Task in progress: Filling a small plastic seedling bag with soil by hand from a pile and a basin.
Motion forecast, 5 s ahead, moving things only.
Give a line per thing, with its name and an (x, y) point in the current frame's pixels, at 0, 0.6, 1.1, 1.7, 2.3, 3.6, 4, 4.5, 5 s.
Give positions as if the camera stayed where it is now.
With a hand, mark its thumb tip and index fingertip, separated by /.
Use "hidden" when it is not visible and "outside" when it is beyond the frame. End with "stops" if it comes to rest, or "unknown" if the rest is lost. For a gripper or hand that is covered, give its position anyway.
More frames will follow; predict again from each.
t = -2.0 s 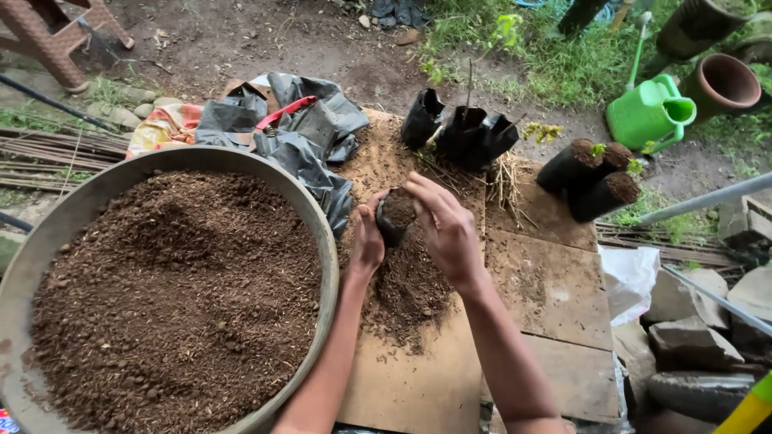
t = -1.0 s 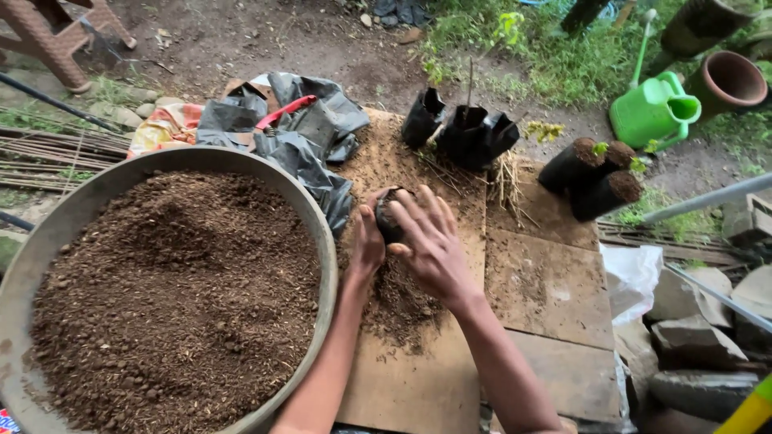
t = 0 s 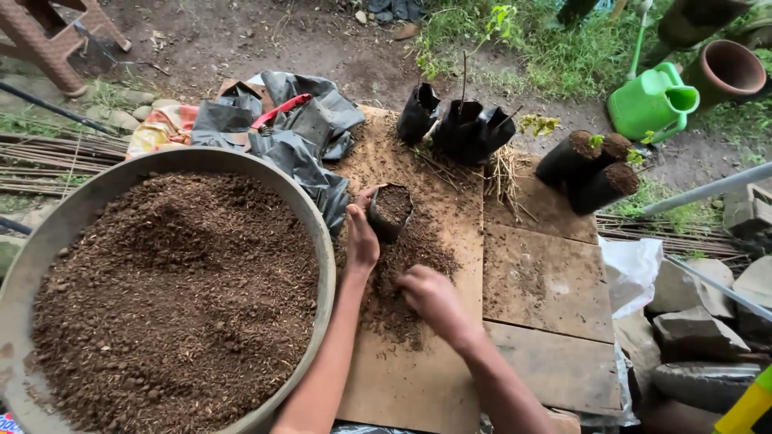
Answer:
small plant cutting: hidden hidden hidden (433, 168) (422, 150) (397, 184) (397, 184) (393, 188) (399, 186)
left hand: (346, 209)/(388, 188) (340, 211)/(390, 181) (420, 232)/(390, 186) (421, 234)/(393, 186) (421, 234)/(389, 183) (417, 233)/(389, 187) stops
right hand: (404, 293)/(400, 286) (391, 210)/(391, 188) (448, 203)/(448, 196) (439, 172)/(443, 167) (426, 170)/(431, 158) (393, 202)/(395, 192) (397, 204)/(396, 197) (391, 211)/(397, 187) (392, 205)/(397, 199)

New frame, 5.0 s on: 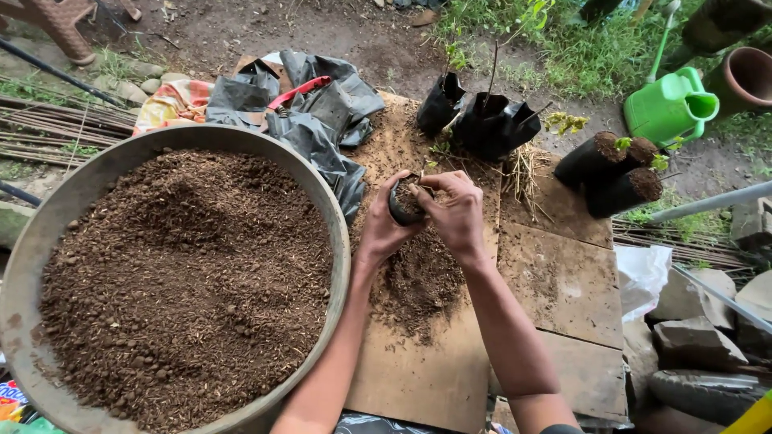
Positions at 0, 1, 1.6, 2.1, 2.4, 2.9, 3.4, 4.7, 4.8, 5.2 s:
left hand: (433, 224)/(411, 174) (369, 195)/(408, 170) (374, 197)/(416, 180) (379, 198)/(414, 174) (376, 189)/(423, 176) (367, 187)/(414, 174) (357, 191)/(399, 177) (392, 213)/(409, 183) (393, 209)/(410, 179) (389, 197)/(418, 177)
right hand: (414, 193)/(420, 187) (416, 299)/(406, 279) (432, 218)/(423, 208) (431, 307)/(413, 281) (429, 292)/(422, 293) (444, 223)/(436, 216) (417, 299)/(408, 290) (424, 297)/(419, 290) (439, 271)/(430, 266) (465, 197)/(457, 185)

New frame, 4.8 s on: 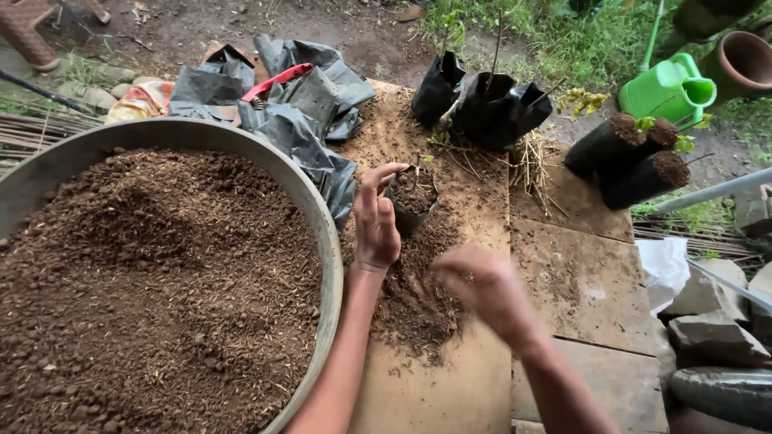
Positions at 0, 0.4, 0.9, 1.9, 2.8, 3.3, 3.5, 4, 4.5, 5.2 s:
left hand: (383, 200)/(402, 164) (377, 185)/(412, 163) (374, 176)/(416, 160) (363, 175)/(418, 160) (371, 184)/(414, 172) (365, 180)/(423, 176) (371, 198)/(422, 166) (373, 187)/(419, 173) (378, 192)/(411, 170) (364, 182)/(419, 171)
right hand: (443, 275)/(432, 269) (471, 181)/(461, 167) (417, 169)/(399, 164) (410, 173)/(403, 166) (441, 196)/(437, 184) (421, 281)/(416, 274) (450, 226)/(441, 216) (431, 297)/(419, 272) (445, 265)/(440, 257) (431, 331)/(414, 308)

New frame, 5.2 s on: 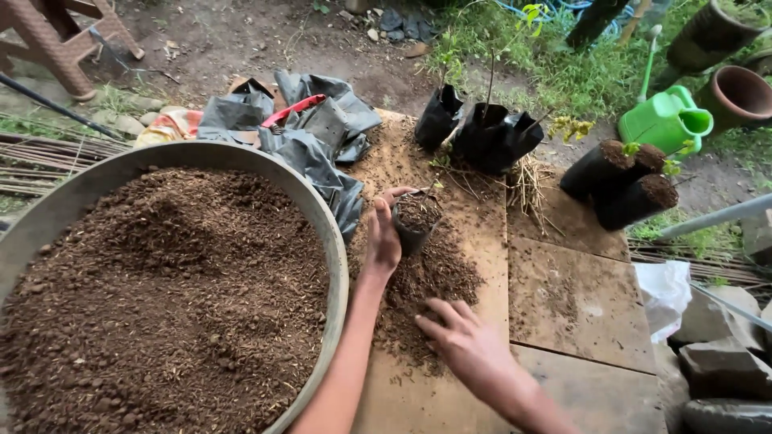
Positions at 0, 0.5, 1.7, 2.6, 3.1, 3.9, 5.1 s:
left hand: (376, 200)/(425, 191) (378, 205)/(429, 187) (371, 201)/(426, 187) (371, 202)/(425, 191) (379, 208)/(430, 190) (391, 221)/(417, 193) (375, 204)/(420, 193)
right hand: (437, 343)/(422, 321) (455, 239)/(454, 228) (444, 224)/(442, 213) (448, 258)/(436, 250) (431, 272)/(433, 253) (466, 210)/(458, 189) (468, 230)/(456, 215)

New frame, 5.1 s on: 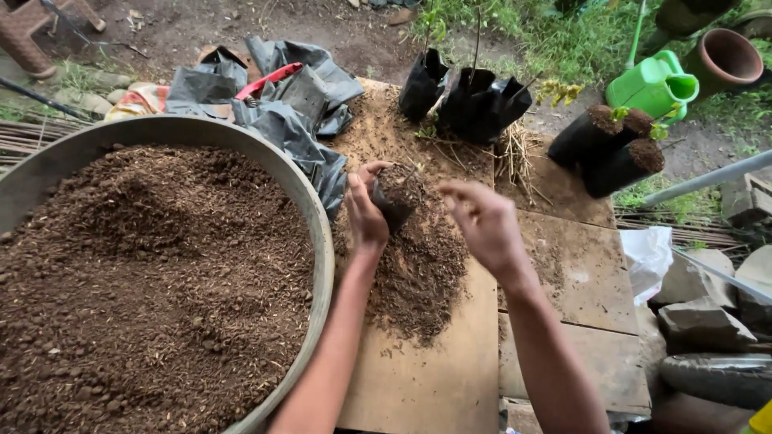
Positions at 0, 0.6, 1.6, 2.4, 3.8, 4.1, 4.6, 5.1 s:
right hand: (451, 199)/(439, 185) (426, 306)/(418, 295) (428, 275)/(416, 238) (448, 200)/(440, 174) (374, 218)/(404, 170) (371, 220)/(402, 170) (373, 222)/(404, 165) (419, 294)/(409, 264)

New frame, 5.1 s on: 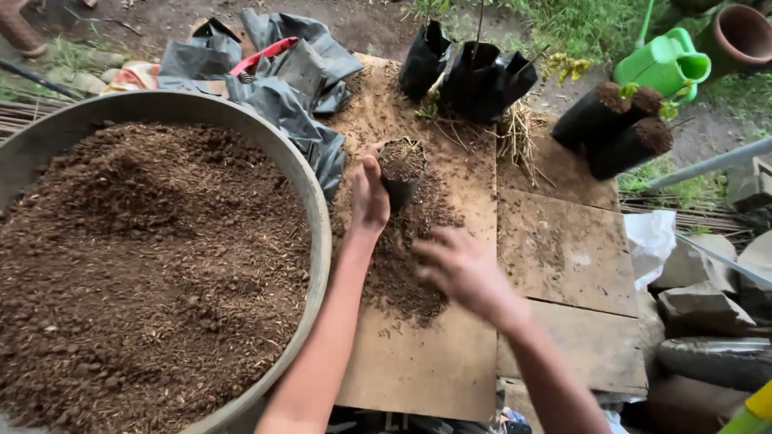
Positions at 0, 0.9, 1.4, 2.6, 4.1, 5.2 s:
small black seedling bag with soil: (401, 170) (396, 162) (404, 150) (375, 166) (385, 166) (395, 172)
small plant cutting: (409, 147) (410, 143) (425, 129) (392, 147) (404, 148) (408, 150)
left hand: (364, 164)/(394, 140) (422, 189)/(387, 125) (443, 165)/(390, 112) (410, 175)/(367, 133) (422, 183)/(376, 130) (427, 199)/(398, 141)
right hand: (420, 275)/(410, 244) (397, 251)/(396, 246) (391, 228)/(387, 222) (423, 177)/(426, 161) (415, 252)/(407, 243) (423, 270)/(414, 241)

